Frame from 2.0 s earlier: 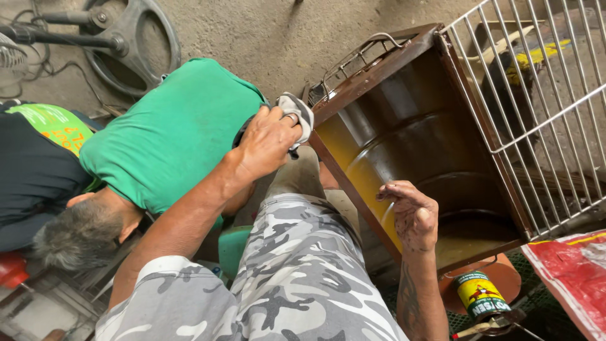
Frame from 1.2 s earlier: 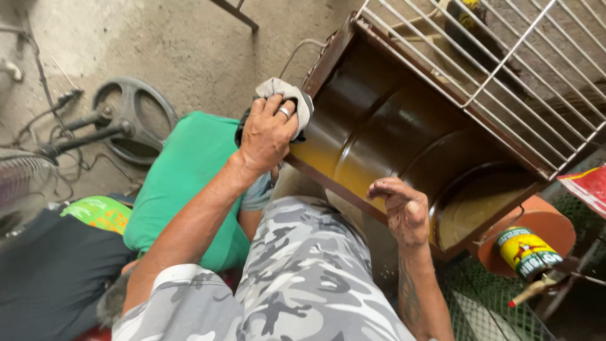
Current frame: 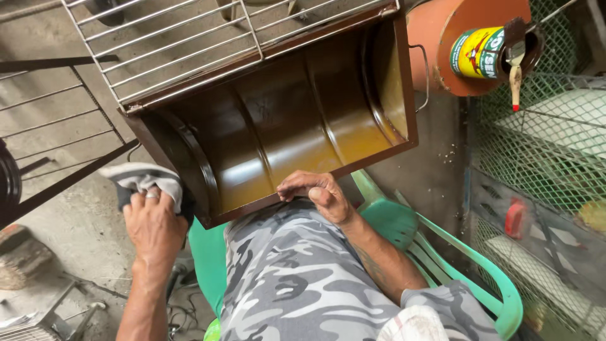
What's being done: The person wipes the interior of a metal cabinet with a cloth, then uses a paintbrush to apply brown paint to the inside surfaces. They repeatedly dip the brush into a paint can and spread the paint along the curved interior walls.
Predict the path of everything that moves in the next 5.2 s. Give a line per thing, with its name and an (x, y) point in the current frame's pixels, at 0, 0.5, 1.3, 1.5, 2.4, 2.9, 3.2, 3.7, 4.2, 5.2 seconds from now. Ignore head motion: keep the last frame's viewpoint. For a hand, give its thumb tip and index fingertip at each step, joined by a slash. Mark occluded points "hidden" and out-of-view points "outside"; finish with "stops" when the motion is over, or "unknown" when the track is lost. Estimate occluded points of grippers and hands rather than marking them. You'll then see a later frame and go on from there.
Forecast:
grey and black cloth: (154, 186) (306, 197) (528, 208) outside outside hidden hidden hidden hidden hidden
paintbrush with red-tipped wooden handle: (515, 66) (515, 66) (515, 66) (515, 66) (515, 66) (515, 66) (515, 66) (515, 66) (580, 131) outside
left hand: (174, 218)/(170, 199) (309, 187)/(306, 172) (507, 228)/(529, 169) outside unknown
right hand: (313, 196)/(283, 194) (339, 196)/(307, 149) (527, 241)/(563, 205) outside outside outside outside (555, 181)/outside (548, 158)/(574, 145) outside

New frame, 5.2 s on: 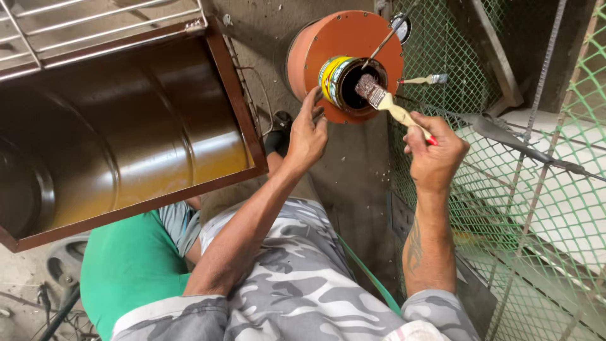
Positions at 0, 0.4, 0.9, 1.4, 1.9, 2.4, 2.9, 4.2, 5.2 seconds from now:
paintbrush with red-tipped wooden handle: (394, 109) (393, 100) (387, 88) (381, 90) (408, 98) (410, 111) (432, 115) (434, 111) (229, 73)
left hand: (323, 115)/(318, 84) (326, 115)/(319, 85) (330, 118)/(324, 85) (331, 118)/(325, 85) (331, 117)/(325, 85) (331, 118)/(323, 83) (333, 116)/(324, 85) (339, 119)/(331, 86) (84, 185)/(84, 162)
right hand: (416, 124)/(416, 114) (406, 104)/(405, 88) (394, 90)/(393, 82) (386, 88)/(384, 80) (430, 107)/(423, 97) (443, 130)/(435, 117) (467, 134)/(459, 124) (464, 131)/(454, 121) (171, 94)/(161, 80)

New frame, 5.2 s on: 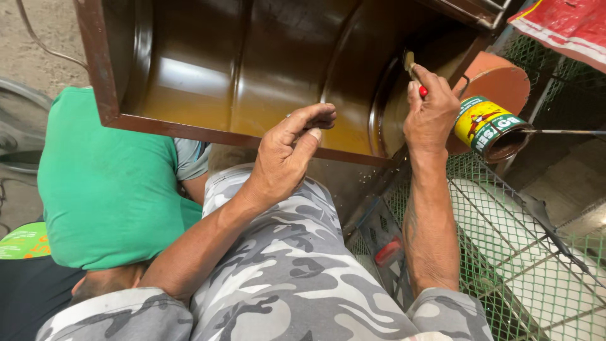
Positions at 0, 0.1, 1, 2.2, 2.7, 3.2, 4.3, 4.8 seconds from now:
paintbrush with red-tipped wooden handle: (414, 71) (408, 68) (380, 97) (395, 124) (419, 62) (387, 95) (448, 53) (450, 49)
left hand: (315, 134)/(328, 109) (307, 127)/(318, 101) (301, 79)/(313, 43) (299, 62)/(316, 24) (295, 65)/(310, 32) (294, 67)/(309, 35) (291, 71)/(311, 35) (293, 74)/(312, 39)
right hand: (413, 82)/(417, 64) (408, 77)/(411, 60) (382, 91)/(381, 87) (397, 102)/(401, 114) (423, 54)/(418, 57) (392, 96)/(391, 88) (429, 77)/(450, 54) (430, 76)/(447, 54)

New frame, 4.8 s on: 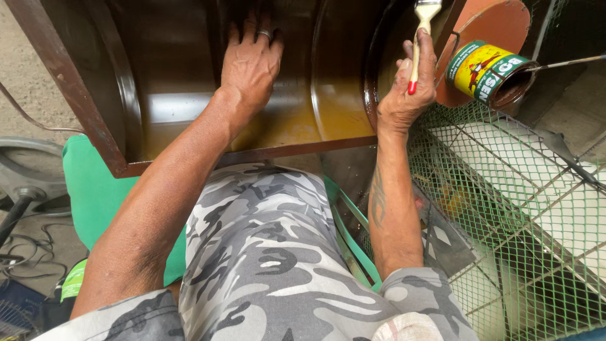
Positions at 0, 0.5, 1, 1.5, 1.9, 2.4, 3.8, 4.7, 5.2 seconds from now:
paintbrush with red-tipped wooden handle: (422, 28) (417, 34) (379, 95) (407, 34) (407, 30) (371, 101) (379, 50) (417, 52) (410, 48)
left hand: (265, 76)/(277, 35) (266, 68)/(277, 28) (263, 65)/(276, 25) (266, 66)/(276, 22) (272, 65)/(279, 29) stops
right hand: (406, 61)/(420, 34) (407, 64)/(417, 37) (382, 92)/(381, 77) (394, 56)/(399, 29) (399, 52)/(400, 29) (374, 103)/(371, 95) (389, 36)/(386, 56) (403, 85)/(397, 57) (402, 81)/(395, 70)

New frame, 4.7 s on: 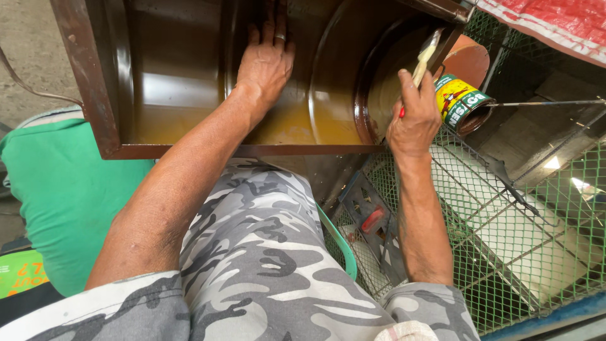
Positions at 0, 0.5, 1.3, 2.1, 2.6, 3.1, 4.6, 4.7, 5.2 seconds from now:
paintbrush with red-tipped wooden handle: (420, 70) (411, 66) (370, 84) (421, 71) (363, 87) (379, 51) (372, 54) (360, 78) (372, 63)
right hand: (404, 98)/(404, 72) (401, 94)/(397, 84) (373, 105)/(366, 101) (409, 96)/(405, 86) (366, 103)/(358, 93) (377, 49)/(380, 44) (371, 54)/(378, 48) (361, 77)/(362, 70) (367, 69)/(372, 71)

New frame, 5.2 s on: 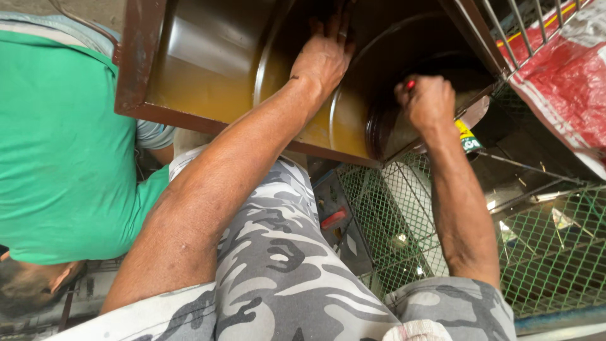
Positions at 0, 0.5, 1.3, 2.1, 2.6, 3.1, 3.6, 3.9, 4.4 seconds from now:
paintbrush with red-tipped wooden handle: (409, 87) (442, 94) (442, 85) (430, 103) (423, 114) (381, 131) (411, 119) (394, 137) (400, 127)
right hand: (403, 91)/(405, 94) (430, 106)/(436, 95) (435, 99)/(437, 95) (422, 112)/(426, 107) (428, 106)/(424, 112) (388, 135)/(389, 142) (406, 123)/(406, 119) (391, 133)/(392, 130) (399, 124)/(397, 119)

